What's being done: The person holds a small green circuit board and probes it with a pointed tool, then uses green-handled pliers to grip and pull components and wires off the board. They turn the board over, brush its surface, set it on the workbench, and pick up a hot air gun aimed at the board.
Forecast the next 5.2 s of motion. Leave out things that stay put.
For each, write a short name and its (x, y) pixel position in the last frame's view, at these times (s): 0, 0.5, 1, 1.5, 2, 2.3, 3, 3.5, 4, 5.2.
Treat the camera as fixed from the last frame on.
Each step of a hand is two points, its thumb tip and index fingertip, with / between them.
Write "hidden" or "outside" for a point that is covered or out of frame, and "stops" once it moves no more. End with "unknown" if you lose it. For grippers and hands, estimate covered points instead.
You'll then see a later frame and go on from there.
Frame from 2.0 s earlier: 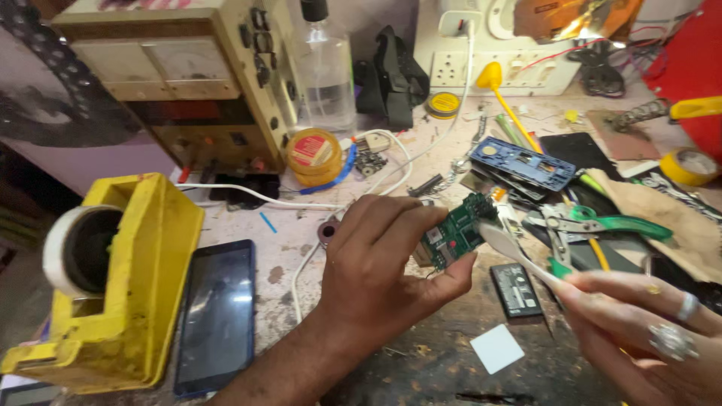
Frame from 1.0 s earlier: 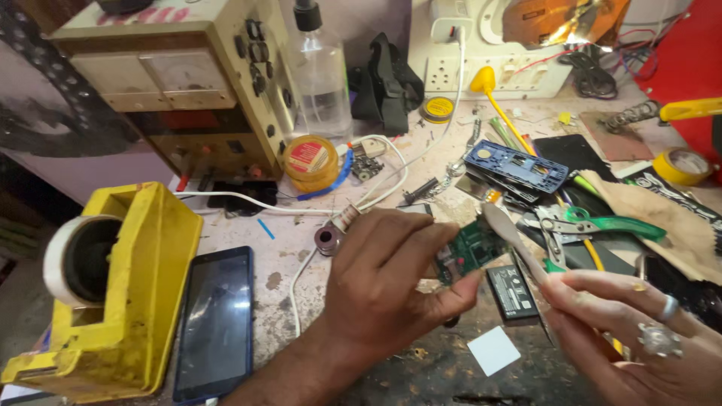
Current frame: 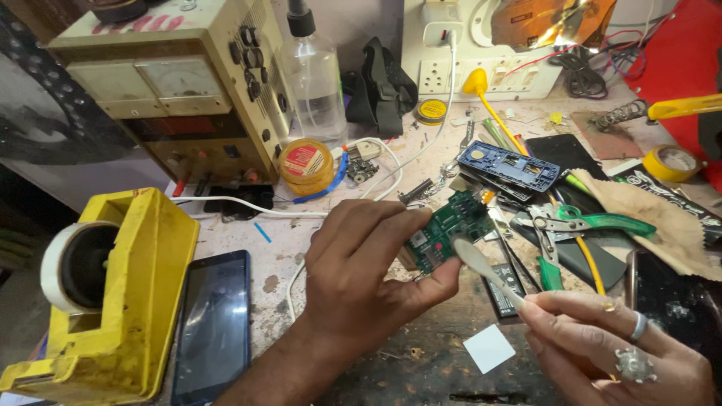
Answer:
small green circuit board: (447, 231) (449, 233) (467, 247) (454, 244) (440, 231) (441, 233) (447, 235) (441, 235) (440, 236) (465, 255)
white toothbrush: (520, 301) (528, 293) (525, 282) (526, 276) (533, 279) (536, 273) (530, 282) (528, 277) (539, 274) (524, 263)
left hand: (450, 255)/(421, 215) (456, 256)/(427, 216) (468, 274)/(446, 231) (461, 269)/(436, 228) (447, 252)/(421, 212) (451, 258)/(423, 217) (455, 258)/(427, 218) (450, 255)/(420, 215) (446, 259)/(416, 217) (461, 272)/(441, 238)
right hand: (543, 324)/(538, 299) (552, 328)/(549, 302) (560, 308)/(539, 283) (553, 321)/(544, 290) (539, 302)/(531, 281) (544, 308)/(539, 293) (548, 305)/(548, 285) (544, 306)/(541, 288) (548, 299)/(551, 282) (537, 301)/(544, 278)

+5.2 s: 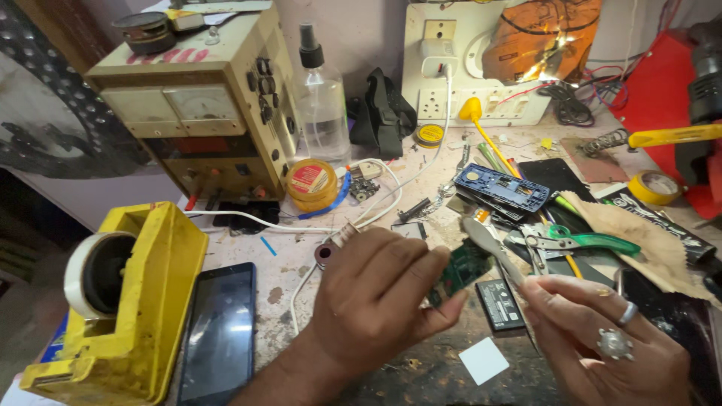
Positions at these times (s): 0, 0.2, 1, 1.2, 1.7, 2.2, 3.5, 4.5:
small green circuit board: (460, 270) (463, 276) (449, 256) (451, 261) (431, 246) (438, 251) (435, 253) (460, 284)
white toothbrush: (518, 280) (515, 276) (510, 290) (512, 283) (513, 283) (512, 290) (516, 286) (504, 314)
left hand: (457, 286)/(438, 253) (460, 290)/(444, 256) (450, 277)/(427, 239) (454, 281)/(431, 242) (442, 267)/(416, 228) (443, 270)/(418, 232) (443, 276)/(419, 238) (447, 304)/(441, 268)
right hand: (531, 318)/(537, 294) (534, 316)/(535, 290) (535, 318)/(531, 302) (522, 314)/(518, 292) (522, 321)/(518, 301) (521, 325)/(516, 301) (532, 327)/(519, 297) (554, 346)/(526, 326)

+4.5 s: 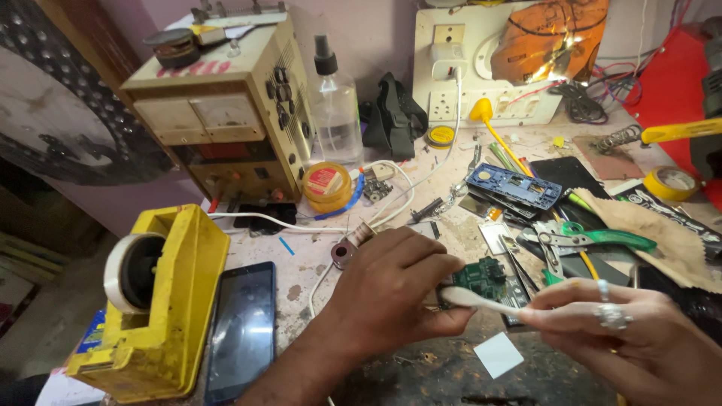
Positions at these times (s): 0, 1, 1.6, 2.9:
small green circuit board: (474, 281) (435, 289) (444, 272) (443, 269)
white toothbrush: (519, 312) (643, 215) (616, 235) (616, 235)
red and black hot air gun: (715, 99) (715, 99) (715, 99) outside
left hand: (461, 302)/(455, 266) (433, 311)/(423, 278) (443, 296)/(431, 255) (401, 240)/(426, 209)
right hand: (572, 344)/(542, 325) (665, 261)/(650, 222) outside outside

